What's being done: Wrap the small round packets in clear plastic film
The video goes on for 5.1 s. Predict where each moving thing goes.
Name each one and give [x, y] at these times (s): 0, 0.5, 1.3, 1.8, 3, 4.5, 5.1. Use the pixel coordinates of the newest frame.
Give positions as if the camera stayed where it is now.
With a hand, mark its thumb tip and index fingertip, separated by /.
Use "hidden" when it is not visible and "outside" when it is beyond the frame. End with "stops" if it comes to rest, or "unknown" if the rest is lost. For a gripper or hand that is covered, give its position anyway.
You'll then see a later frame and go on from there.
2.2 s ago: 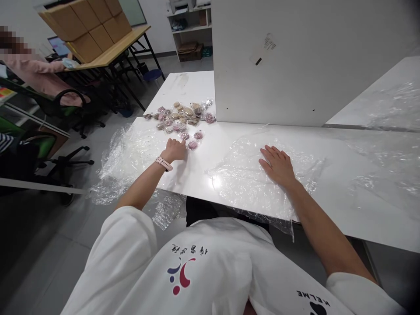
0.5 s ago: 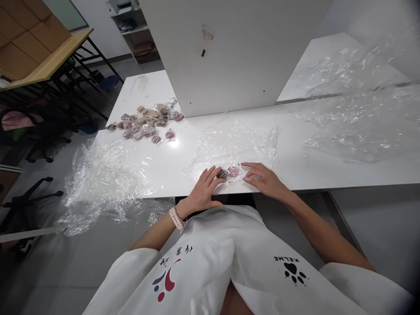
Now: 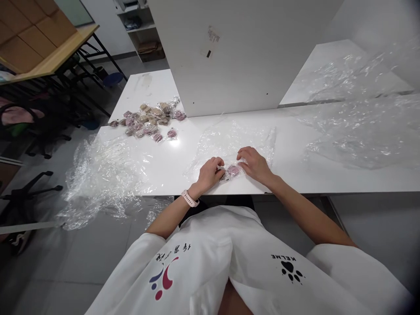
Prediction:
clear plastic film sheet: [234, 151] [234, 150] [233, 152] [231, 159] [231, 156] hidden [288, 93]
round pink packet: [233, 171] [234, 172] [233, 167] [234, 164] [234, 155] hidden hidden
round purple packet: [224, 175] [224, 175] [220, 167] [220, 164] [222, 151] hidden hidden
left hand: [222, 170]/[223, 167] [220, 178]/[226, 170] [213, 173]/[219, 165] [214, 156]/[214, 160] [215, 153]/[219, 146] [200, 176]/[201, 168] [201, 176]/[202, 169]
right hand: [241, 162]/[239, 163] [240, 176]/[230, 167] [239, 175]/[234, 165] [241, 159]/[245, 166] [246, 166]/[246, 161] unknown

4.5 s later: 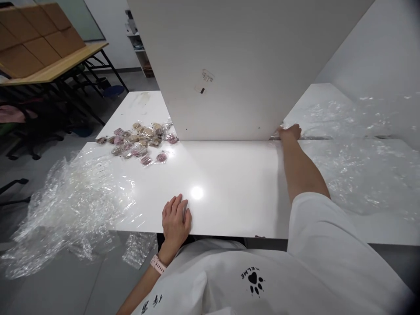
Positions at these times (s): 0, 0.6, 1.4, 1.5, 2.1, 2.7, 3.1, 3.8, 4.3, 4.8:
clear plastic film sheet: hidden [349, 186] [194, 219] [189, 225] [181, 249] [191, 211] [203, 219] [199, 211] stops
round pink packet: [146, 160] [146, 160] [146, 160] [146, 160] [146, 160] [146, 160] [146, 160] [147, 158] [147, 156] [170, 180]
left hand: [186, 211]/[188, 202] [187, 212]/[189, 203] [187, 201]/[186, 192] [185, 202]/[182, 198] [173, 207]/[186, 189] [162, 200]/[159, 182] [195, 214]/[191, 195] [167, 160]/[169, 158] [149, 164]/[153, 158] [216, 218]/[227, 209]

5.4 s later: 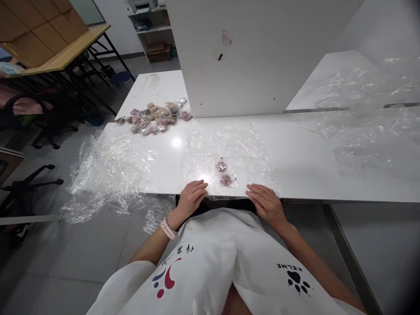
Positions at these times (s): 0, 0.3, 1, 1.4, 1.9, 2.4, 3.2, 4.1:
clear plastic film sheet: [228, 159] [228, 159] [221, 161] [221, 159] [222, 152] [221, 163] [221, 164] [226, 163]
round pink packet: [221, 166] [221, 166] [221, 166] [221, 166] [214, 163] [213, 172] [212, 166] [217, 156]
round pink packet: [226, 180] [226, 181] [223, 177] [223, 177] [227, 161] [228, 172] [228, 168] [227, 164]
left hand: [206, 194]/[209, 194] [211, 199]/[211, 197] [191, 198]/[196, 197] [195, 162]/[194, 165] [198, 158]/[204, 151] [211, 165]/[211, 163] [204, 160]/[204, 158] [222, 155]/[216, 153]
right hand: [255, 199]/[247, 194] [233, 183]/[233, 169] [242, 200]/[233, 192] [244, 170]/[247, 176] [238, 162]/[233, 152] [233, 168]/[233, 167] [238, 160]/[239, 159] [230, 168]/[234, 169]

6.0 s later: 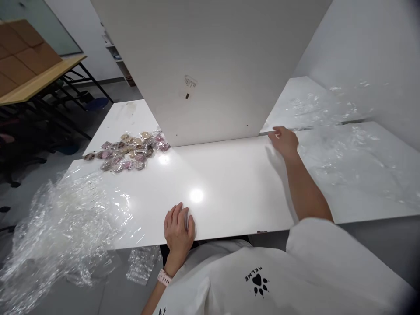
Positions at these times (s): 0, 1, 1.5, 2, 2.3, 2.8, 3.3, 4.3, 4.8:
clear plastic film sheet: hidden [234, 226] [242, 216] [214, 199] [214, 199] [214, 199] [214, 199] [215, 196] [216, 190]
round pink packet: hidden hidden hidden hidden hidden [146, 168] [227, 205] [231, 216] [231, 216]
left hand: [190, 219]/[189, 209] [176, 215]/[175, 205] [218, 203]/[218, 191] [164, 168]/[161, 160] [149, 168]/[146, 161] [152, 173]/[150, 167] [226, 216]/[226, 199] [188, 243]/[192, 242] [183, 207]/[187, 205]
right hand: [270, 130]/[273, 130] [208, 272]/[196, 263] unknown

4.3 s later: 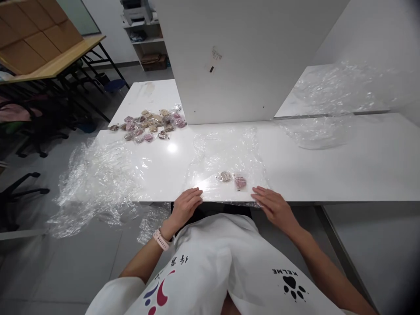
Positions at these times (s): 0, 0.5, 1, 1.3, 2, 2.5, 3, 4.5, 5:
clear plastic film sheet: [226, 164] [228, 160] [227, 159] [227, 162] [225, 165] [226, 162] [226, 158] [316, 106] [288, 104]
round pink packet: [240, 182] [240, 182] [241, 179] [238, 175] [235, 174] [235, 167] [234, 159] hidden hidden
round beige packet: [225, 177] [225, 177] [223, 178] [221, 174] [219, 171] [219, 167] [219, 157] hidden hidden
left hand: [201, 200]/[204, 200] [197, 172]/[200, 171] [220, 184]/[225, 174] [217, 168]/[212, 177] [206, 166]/[209, 168] [207, 164]/[214, 160] [209, 155]/[208, 158] [209, 180]/[209, 173] [207, 182]/[208, 172]
right hand: [259, 203]/[248, 195] [256, 174]/[256, 173] [243, 187]/[237, 175] [241, 172]/[240, 169] [245, 180]/[245, 177] [243, 160]/[241, 158] [236, 158]/[236, 155] [305, 102]/[313, 94] [276, 115]/[287, 100]

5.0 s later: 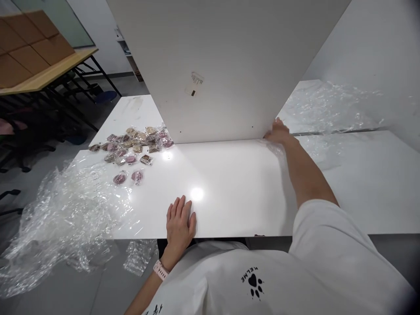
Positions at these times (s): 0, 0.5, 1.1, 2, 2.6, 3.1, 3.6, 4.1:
clear plastic film sheet: [318, 153] [269, 196] [242, 197] [223, 199] [223, 199] [223, 199] [222, 197] [228, 188]
small brown packet: [146, 159] [146, 159] [146, 159] [148, 160] [149, 170] [174, 186] [206, 208] [208, 197]
round pink packet: [137, 176] [137, 176] [137, 176] [147, 174] [153, 173] [175, 195] [204, 223] [201, 194]
left hand: [193, 215]/[194, 202] [193, 213]/[192, 202] [187, 208]/[180, 192] [157, 169]/[157, 159] [151, 168]/[150, 163] [222, 219]/[217, 200] [188, 237]/[193, 232] [195, 186]/[192, 191]
right hand: [266, 135]/[276, 120] [239, 223]/[237, 205] [260, 238]/[264, 217] [194, 202]/[195, 185] [195, 198]/[194, 184] [228, 194]/[224, 184] [226, 238]/[217, 233] [218, 196]/[224, 199]

